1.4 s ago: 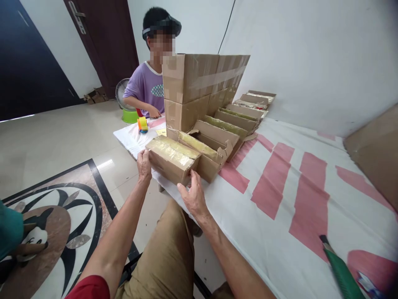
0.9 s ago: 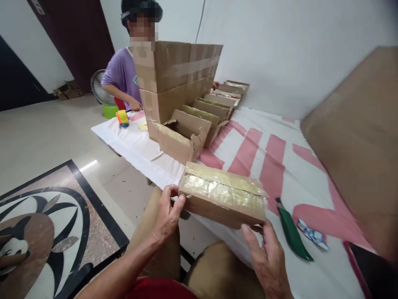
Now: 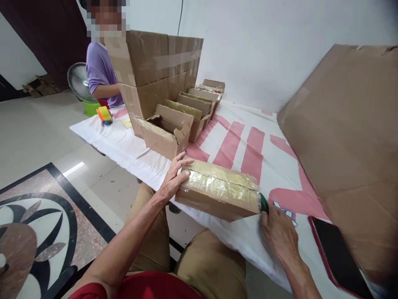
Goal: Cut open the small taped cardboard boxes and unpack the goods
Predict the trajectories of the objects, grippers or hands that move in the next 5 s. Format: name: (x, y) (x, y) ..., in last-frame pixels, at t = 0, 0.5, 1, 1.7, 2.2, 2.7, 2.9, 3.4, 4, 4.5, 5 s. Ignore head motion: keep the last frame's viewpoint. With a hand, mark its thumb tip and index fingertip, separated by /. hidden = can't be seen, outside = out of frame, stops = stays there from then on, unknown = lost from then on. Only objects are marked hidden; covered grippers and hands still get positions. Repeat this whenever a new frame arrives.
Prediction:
small taped cardboard box: (219, 190) (215, 187) (208, 187) (212, 189) (213, 189) (216, 190) (214, 191) (218, 192) (213, 192) (207, 191) (210, 191)
green utility knife: (264, 203) (267, 192) (214, 179) (221, 179) (240, 184) (260, 189) (281, 199) (295, 206) (222, 174) (196, 167) (189, 166)
left hand: (189, 172)/(193, 163) (185, 180)/(191, 166) (185, 181)/(192, 166) (184, 182)/(191, 166) (183, 182)/(190, 167) (184, 182)/(191, 168) (184, 182)/(191, 168) (187, 181)/(191, 163) (190, 180)/(193, 161) stops
right hand: (265, 210)/(265, 202) (272, 203)/(266, 187) (219, 183)/(209, 177) (228, 183)/(218, 177) unknown

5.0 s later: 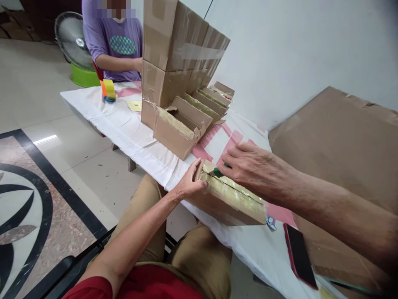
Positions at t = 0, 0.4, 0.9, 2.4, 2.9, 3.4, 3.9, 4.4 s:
small taped cardboard box: (227, 196) (230, 197) (230, 196) (234, 203) (233, 199) (231, 203) (228, 202) (230, 199)
green utility knife: (219, 172) (234, 171) (268, 180) (270, 239) stops
scrap of clear tape: hidden hidden hidden hidden hidden (248, 185) (264, 183) outside
left hand: (210, 183)/(204, 158) (209, 183)/(205, 159) (208, 180)/(201, 163) (190, 189)/(205, 198) (216, 182)/(222, 176) (214, 174)/(211, 179) (211, 174)/(209, 178) (216, 182)/(211, 178)
right hand: (233, 164)/(233, 174) (246, 162)/(237, 170) (282, 185)/(267, 184) (256, 178)/(254, 183) (245, 184)/(244, 190) (250, 182)/(249, 189) (273, 177)/(269, 184) (385, 296)/(373, 293)

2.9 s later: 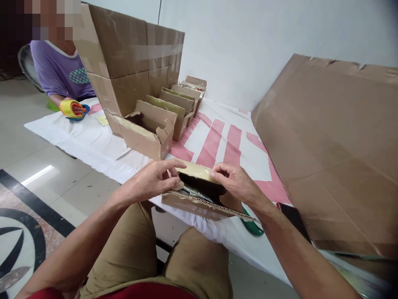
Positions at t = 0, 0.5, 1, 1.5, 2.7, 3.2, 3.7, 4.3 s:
small taped cardboard box: (202, 192) (202, 196) (201, 195) (194, 190) (200, 194) (203, 201) (204, 201) (207, 192)
white Super Meal pouch: (199, 194) (199, 194) (199, 194) (199, 194) (199, 194) (199, 194) (192, 182) (230, 165)
scrap of clear tape: hidden (214, 174) (229, 167) (362, 264) hidden hidden hidden hidden
left hand: (177, 179)/(185, 171) (180, 170)/(180, 176) (178, 171)/(179, 175) (175, 179)/(173, 176) (174, 189)/(176, 185) (171, 199)/(177, 199) (168, 201)/(176, 201) (182, 204)/(182, 189)
right hand: (210, 173)/(213, 179) (215, 170)/(217, 177) (234, 159)/(235, 166) (370, 259)/(361, 257) unknown

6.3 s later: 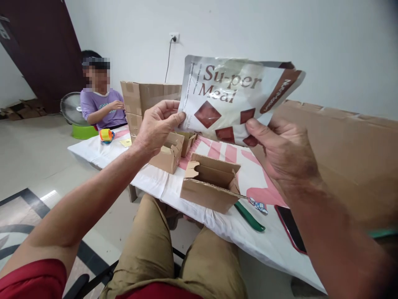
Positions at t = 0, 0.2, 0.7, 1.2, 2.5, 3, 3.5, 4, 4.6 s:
small taped cardboard box: (211, 184) (211, 184) (211, 184) (211, 184) (211, 184) (211, 184) (215, 181) (176, 157) (171, 157)
white Super Meal pouch: (235, 100) (212, 94) (145, 167) (158, 161) (169, 149) (171, 148) (172, 148) hidden hidden
left hand: (193, 109)/(184, 105) (164, 107)/(159, 104) (132, 169)/(128, 168) (144, 162)/(143, 161) (173, 159)/(167, 147) (172, 159)/(167, 146) (190, 186)/(185, 173) (157, 160)/(154, 157) (136, 156)/(139, 149)
right hand: (245, 117)/(245, 117) (215, 120)/(215, 119) (155, 175)/(155, 174) (166, 171)/(165, 170) (168, 190)/(166, 181) (169, 207)/(161, 200) unknown

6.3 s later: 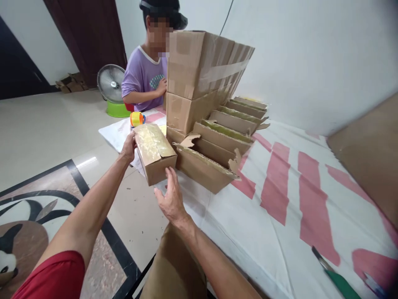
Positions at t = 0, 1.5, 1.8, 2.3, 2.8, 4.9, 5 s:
small taped cardboard box: (154, 152) (279, 243) (292, 249) (307, 278) (329, 291) (310, 278) (308, 279)
green utility knife: (339, 281) (339, 281) (339, 281) outside outside hidden hidden
left hand: (135, 131)/(142, 136) (216, 191)/(195, 170) (244, 219)/(235, 198) (255, 231)/(246, 207) (270, 248)/(264, 219) (258, 240)/(264, 217) (257, 240)/(262, 215)
right hand: (158, 190)/(166, 168) (299, 287)/(296, 276) (302, 287)/(302, 272) outside outside unknown

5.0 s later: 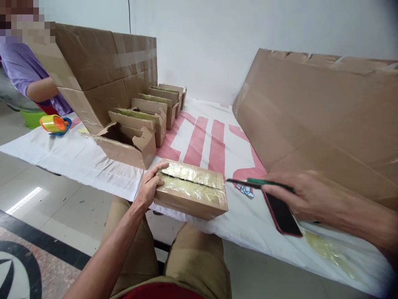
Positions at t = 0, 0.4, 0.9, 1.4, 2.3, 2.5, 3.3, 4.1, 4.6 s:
small taped cardboard box: (190, 190) (191, 190) (193, 191) (191, 196) (190, 195) (188, 190) (189, 190) (192, 191) (184, 200)
green utility knife: hidden (231, 202) (241, 221) stops
pink wet wipes pack: hidden hidden hidden (180, 189) (180, 189) (180, 189) (180, 189) (172, 181) (218, 192)
left hand: (160, 181)/(167, 165) (159, 181)/(156, 168) (159, 186)/(157, 182) (155, 195)/(163, 192) (165, 189)/(160, 173) (165, 190)/(160, 173) (166, 190)/(159, 173) (167, 190)/(159, 170) (168, 192)/(157, 161)

